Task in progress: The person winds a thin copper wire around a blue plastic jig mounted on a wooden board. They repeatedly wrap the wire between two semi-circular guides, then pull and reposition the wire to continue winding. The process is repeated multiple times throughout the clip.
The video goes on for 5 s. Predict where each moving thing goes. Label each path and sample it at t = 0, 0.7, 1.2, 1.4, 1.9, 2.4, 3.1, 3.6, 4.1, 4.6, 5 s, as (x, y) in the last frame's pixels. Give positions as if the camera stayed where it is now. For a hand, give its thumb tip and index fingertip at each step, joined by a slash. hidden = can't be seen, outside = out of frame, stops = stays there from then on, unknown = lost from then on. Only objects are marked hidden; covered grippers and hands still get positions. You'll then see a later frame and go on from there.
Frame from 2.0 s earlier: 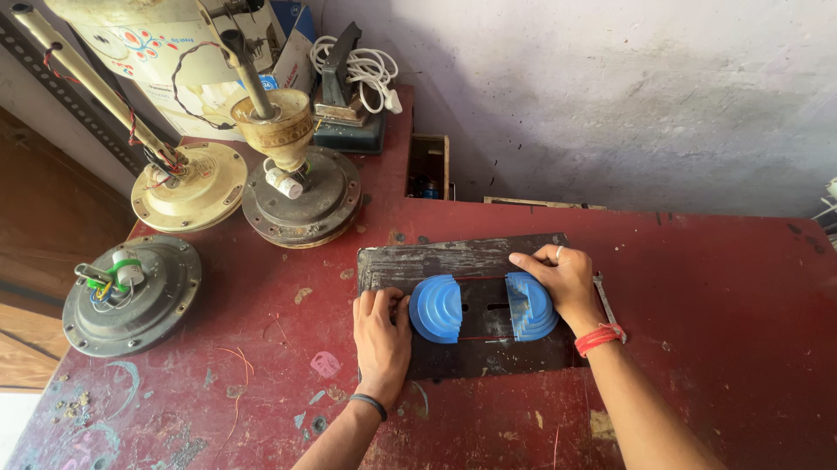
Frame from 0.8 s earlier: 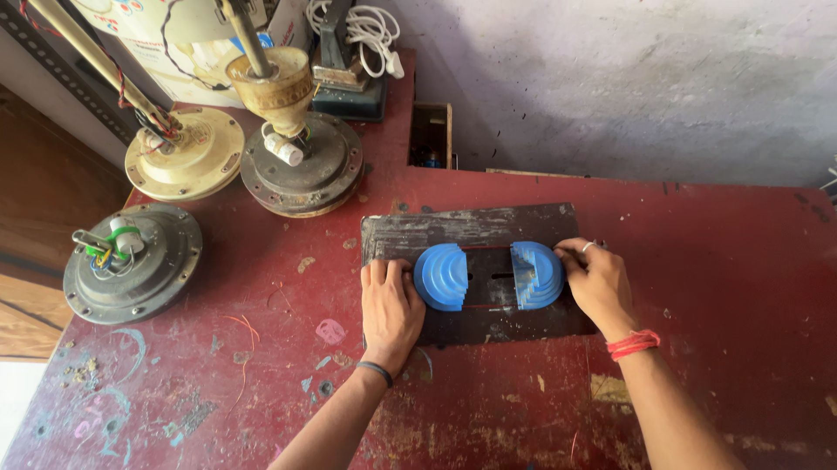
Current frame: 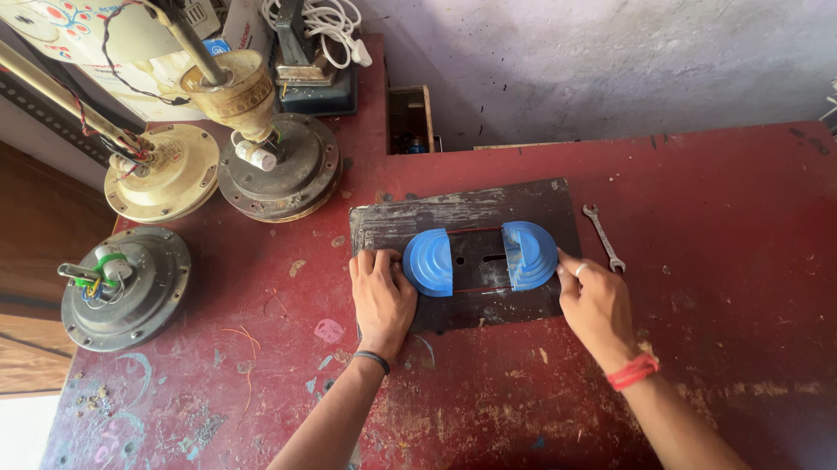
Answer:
thin copper wire: (481, 291) (484, 288) (473, 289) (473, 289) (445, 335) (516, 272) (488, 224) (472, 229) (458, 238) (455, 224) (468, 233)
left hand: (395, 265)/(398, 257) (413, 289)/(407, 237) (470, 324)/(414, 233) (473, 320)/(412, 235) (446, 296)/(417, 233) (438, 300)/(417, 235) (429, 304)/(417, 241) (419, 294)/(409, 252) (411, 303)/(408, 257) (407, 285)/(402, 255) (397, 263)/(390, 243)
right hand: (564, 268)/(556, 255) (487, 317)/(499, 295) (397, 383)/(436, 346) (380, 423)/(424, 347) (461, 357)/(458, 370) (611, 276)/(573, 275) (525, 192)/(532, 182) (496, 207)/(506, 196) (479, 205)/(484, 211) (486, 195)/(491, 189) (485, 189)/(488, 183)

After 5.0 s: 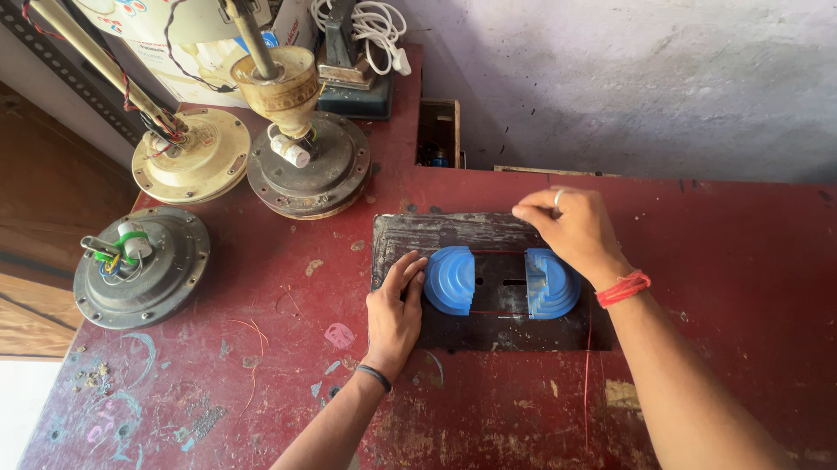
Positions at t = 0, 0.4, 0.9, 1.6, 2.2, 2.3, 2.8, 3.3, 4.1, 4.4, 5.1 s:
left hand: (418, 273)/(413, 252) (419, 262)/(416, 256) (425, 248)/(416, 247) (427, 253)/(419, 248) (414, 269)/(425, 255) (413, 274)/(427, 250) (418, 276)/(435, 237) (415, 273)/(434, 241) (416, 272)/(426, 247) (417, 276)/(426, 251) (419, 281)/(428, 250)
right hand: (518, 210)/(521, 205) (525, 232)/(531, 228) (531, 230)/(541, 223) (538, 238)/(548, 236) (549, 255)/(561, 257) (558, 256)/(569, 259) (553, 233)/(566, 238) (552, 240)/(565, 242) (589, 303)/(590, 297) (590, 277)/(593, 283) (601, 251)/(605, 257)

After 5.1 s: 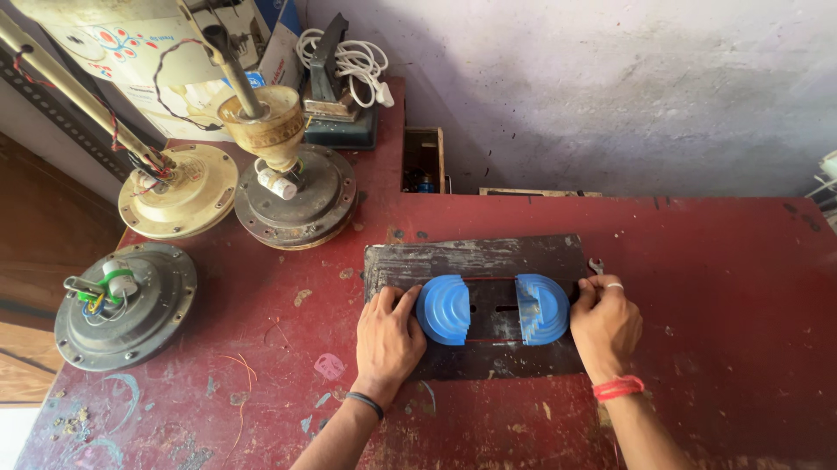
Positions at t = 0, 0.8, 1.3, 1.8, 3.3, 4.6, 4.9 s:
thin copper wire: (492, 279) (494, 339) (487, 345) (483, 345) (494, 277) stops
left hand: (409, 316)/(417, 285) (410, 327)/(419, 281) (465, 365)/(436, 281) (452, 357)/(435, 284) (408, 305)/(408, 286) (421, 291)/(401, 302) (419, 290)/(402, 302)
right hand: (585, 281)/(590, 286) (530, 353)/(544, 337) (422, 409)/(462, 361) (418, 458)/(435, 394) (539, 241)/(544, 238) (549, 258)/(552, 257) (543, 257)/(550, 257)

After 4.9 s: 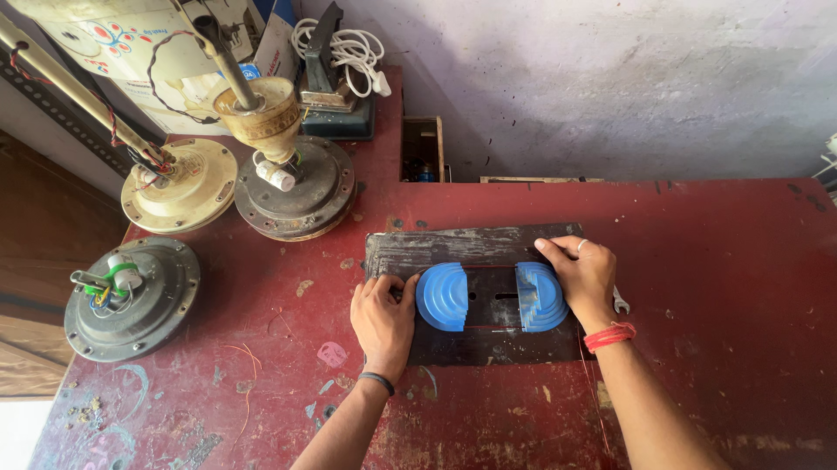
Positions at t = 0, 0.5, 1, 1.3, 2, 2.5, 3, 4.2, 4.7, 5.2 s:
thin copper wire: (494, 266) (495, 269) (492, 269) (492, 269) (492, 330) (490, 327) (488, 329) (491, 354) (552, 273) (522, 286)
left hand: (417, 278)/(400, 290) (417, 280)/(402, 292) (412, 280)/(399, 297) (410, 282)/(398, 297) (410, 283)/(398, 299) (405, 304)/(420, 265) (467, 347)/(436, 264) (444, 327)/(430, 266) (440, 332)/(438, 269) (414, 324)/(425, 281)
right hand: (541, 243)/(548, 242) (549, 251)/(556, 251) (562, 267)/(568, 269) (568, 278)/(570, 274) (553, 358)/(555, 332) (480, 363)/(489, 334) (421, 395)/(465, 349) (541, 409)/(516, 406) (708, 257)/(647, 256) (605, 286)/(579, 286)

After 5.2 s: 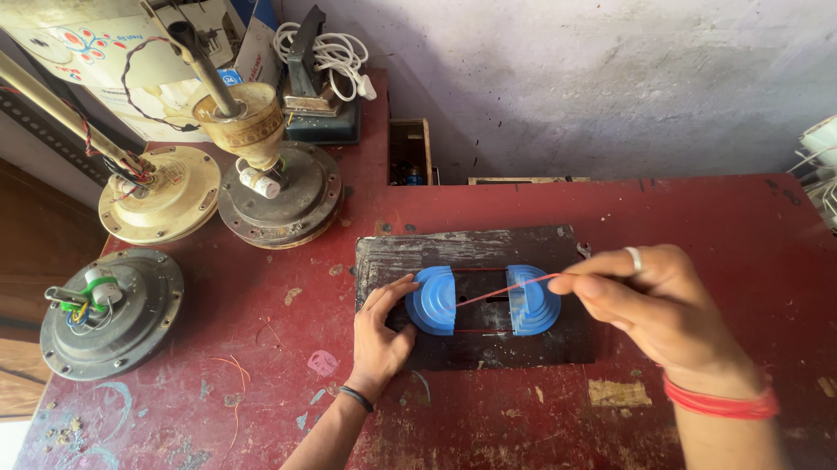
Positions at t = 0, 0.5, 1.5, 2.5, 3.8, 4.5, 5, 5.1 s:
thin copper wire: (510, 289) (497, 265) (482, 271) (481, 274) (479, 260) stops
left hand: (404, 328)/(414, 285) (400, 289)/(397, 275) (408, 278)/(401, 271) (395, 284)/(393, 283) (463, 327)/(424, 257) (457, 324)/(425, 257) (462, 323)/(429, 256) (465, 322)/(429, 255)
right hand: (591, 286)/(565, 288) (545, 229)/(548, 225) (554, 245)/(558, 245) (566, 265)/(570, 271) (560, 254)/(561, 265) (564, 259)/(565, 269) stops

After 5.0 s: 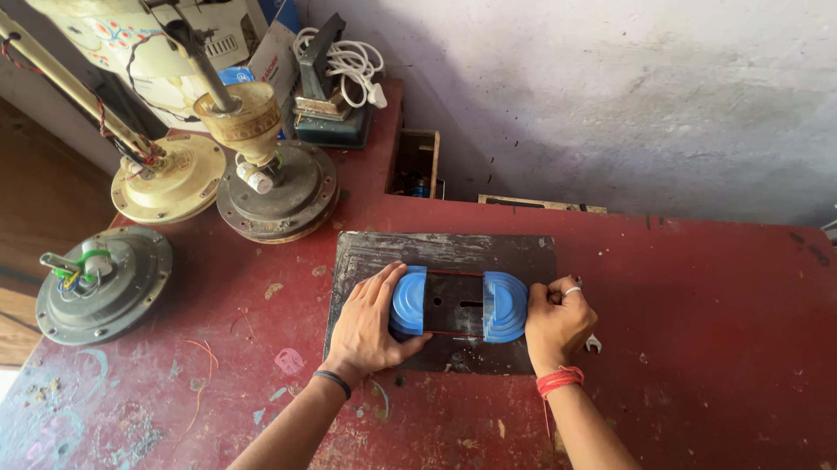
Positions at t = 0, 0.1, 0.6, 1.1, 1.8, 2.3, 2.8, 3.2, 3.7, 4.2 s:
thin copper wire: (456, 274) (457, 274) (454, 274) (457, 274) (451, 333) (449, 336) (444, 338) (438, 341) stops
dark wooden board with blue winding jig: (447, 303) (448, 302) (434, 302) (428, 305) (433, 308) (432, 310) (432, 313) (432, 309) stops
left hand: (425, 337)/(400, 263) (429, 336)/(401, 262) (419, 336)/(395, 262) (395, 336)/(392, 270) (375, 311)/(387, 270) (374, 313)/(384, 272) (381, 341)/(392, 272) (429, 375)/(385, 267) stops
right hand: (545, 286)/(547, 299) (546, 284)/(548, 297) (539, 286)/(541, 296) (544, 290)/(546, 299) (532, 335)/(530, 311) (514, 352)/(521, 327) (413, 391)/(454, 354) (369, 417)/(442, 360) (339, 439)/(423, 373) (335, 441)/(419, 363)

